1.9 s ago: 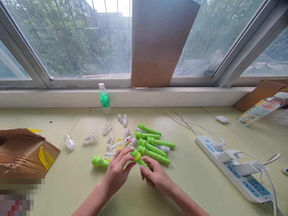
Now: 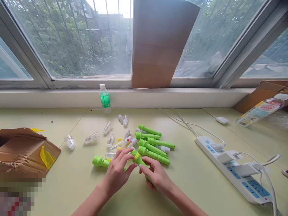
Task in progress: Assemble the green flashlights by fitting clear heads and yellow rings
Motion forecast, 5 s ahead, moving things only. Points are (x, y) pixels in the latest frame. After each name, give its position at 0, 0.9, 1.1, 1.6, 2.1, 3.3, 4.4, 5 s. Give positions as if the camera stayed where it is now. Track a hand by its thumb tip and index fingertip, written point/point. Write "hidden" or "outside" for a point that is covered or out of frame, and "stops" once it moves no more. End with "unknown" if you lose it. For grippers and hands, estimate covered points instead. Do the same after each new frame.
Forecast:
green flashlight handle: (144, 167) (145, 163) (144, 163) (145, 163) (144, 162) (144, 162) (146, 168) (150, 164)
white LED bulb module: hidden (130, 155) (130, 155) (130, 155) (129, 152) (127, 149) (127, 164) (133, 152)
yellow ring: (137, 157) (139, 151) (139, 151) (139, 151) (138, 151) (138, 153) (138, 165) (143, 158)
left hand: (133, 163)/(134, 161) (118, 151)/(120, 149) (122, 152)/(118, 138) (128, 158)/(129, 155) (127, 155)/(128, 153) (122, 152)/(126, 152) (123, 156)/(125, 165) (117, 153)/(125, 149)
right hand: (139, 165)/(139, 168) (145, 159)/(141, 168) (144, 159)/(141, 167) (144, 158)/(142, 166) (143, 159)/(141, 167) (142, 161)/(139, 167) (144, 172)/(139, 164) (147, 165)/(141, 159)

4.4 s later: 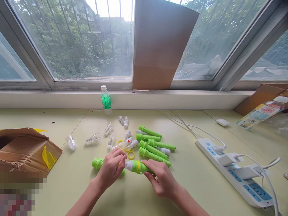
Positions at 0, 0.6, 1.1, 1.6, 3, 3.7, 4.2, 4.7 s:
green flashlight handle: (147, 169) (150, 166) (151, 165) (150, 164) (144, 170) stops
white LED bulb module: (128, 165) (134, 153) (134, 152) (133, 151) (125, 166) (126, 160) (126, 163) (126, 163)
clear plastic flashlight head: hidden hidden hidden (115, 156) (118, 164) (114, 159) stops
yellow ring: (139, 167) (143, 160) (143, 159) (143, 159) (134, 167) (136, 164) stops
left hand: (124, 157)/(126, 166) (118, 154)/(125, 151) (124, 158)/(124, 153) (120, 159)/(119, 154) (121, 156)/(125, 151) (111, 149)/(113, 147) stops
right hand: (145, 174)/(140, 165) (147, 167)/(142, 160) (147, 167)/(141, 161) (147, 165)/(142, 160) (141, 174)/(136, 166) (143, 171)/(138, 164) stops

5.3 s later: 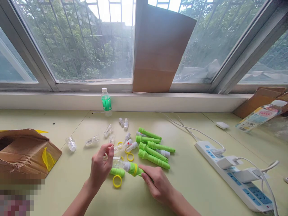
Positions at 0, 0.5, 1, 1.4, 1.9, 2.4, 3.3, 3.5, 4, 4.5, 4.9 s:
green flashlight handle: (144, 174) (144, 174) (144, 174) (144, 174) (145, 169) (146, 168) (144, 172) (142, 174) (147, 169) stops
clear plastic flashlight head: (115, 161) (115, 162) (116, 162) (116, 162) (114, 161) (116, 162) (122, 168) (126, 171) (126, 164) (125, 165) (124, 162)
left hand: (112, 150)/(113, 148) (113, 150)/(113, 148) (114, 150)/(114, 148) (114, 150)/(114, 148) (119, 155)/(117, 150) (122, 162)/(121, 159) (126, 168)/(125, 167) (125, 170)/(132, 163) (130, 169)/(128, 154) (130, 162)/(129, 160) (129, 162)/(128, 155)
right hand: (143, 175)/(136, 171) (143, 176)/(137, 171) (142, 176)/(137, 171) (143, 176)/(137, 171) (144, 172)/(139, 165) (144, 171)/(140, 164) (142, 176)/(138, 167) (140, 179)/(136, 169) (145, 172)/(142, 166) (148, 170)/(141, 164) (145, 172)/(142, 166)

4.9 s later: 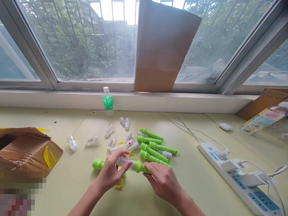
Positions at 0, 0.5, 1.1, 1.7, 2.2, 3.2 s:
green flashlight handle: (148, 170) (149, 170) (149, 167) (148, 170) (149, 169) (143, 175)
clear plastic flashlight head: (126, 163) (127, 163) (126, 161) (126, 160) (128, 160) (124, 169)
yellow ring: (138, 167) (138, 167) (139, 165) (139, 166) (140, 165) (133, 172)
left hand: (130, 163)/(130, 155) (129, 160)/(130, 154) (131, 162)/(128, 152) (131, 159)/(129, 154) (131, 161)/(130, 154) (128, 158)/(126, 161)
right hand: (146, 173)/(143, 167) (145, 173)/(144, 163) (148, 171)/(144, 164) (147, 173)/(145, 168) (148, 171)/(145, 167) (142, 176)/(140, 176)

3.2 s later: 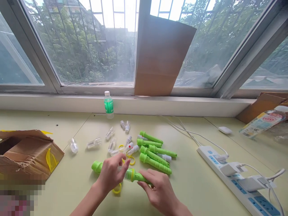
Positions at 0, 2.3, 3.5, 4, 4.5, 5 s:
green flashlight handle: (143, 178) hidden (154, 178) (153, 182) (150, 175) (150, 173)
green flashlight handle: (98, 167) (98, 167) (110, 172) (109, 170) (108, 167) (106, 165)
white LED bulb module: hidden hidden (136, 170) (133, 176) (130, 170) (131, 164)
clear plastic flashlight head: (124, 172) (131, 173) (137, 171) (134, 176) (131, 170) (132, 165)
yellow ring: (133, 175) hidden (146, 175) (144, 180) (140, 173) (142, 169)
left hand: (128, 161)/(126, 164) (129, 171)/(127, 172) (114, 175)/(110, 170) (113, 174)/(108, 171) (111, 171)/(106, 167) (110, 168)/(103, 166)

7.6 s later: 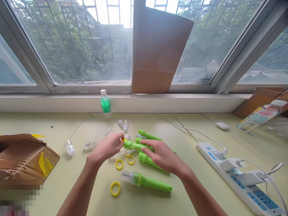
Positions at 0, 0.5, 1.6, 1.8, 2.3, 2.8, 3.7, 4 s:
green flashlight handle: (140, 147) (142, 143) (145, 141) (145, 140) (146, 137) stops
yellow ring: (124, 141) (126, 140) (129, 135) (129, 135) (128, 130) (129, 132) (53, 204) (53, 204)
left hand: (124, 142)/(124, 145) (129, 143)/(128, 143) (131, 137)/(129, 138) (131, 138)/(129, 136) (130, 136)/(128, 136) (132, 136)/(132, 131) (129, 138)/(130, 137) (129, 138)/(131, 138)
right hand: (144, 148)/(138, 143) (146, 148)/(142, 140) (149, 145)/(142, 138) (149, 144)/(143, 137) (149, 140)/(144, 134) stops

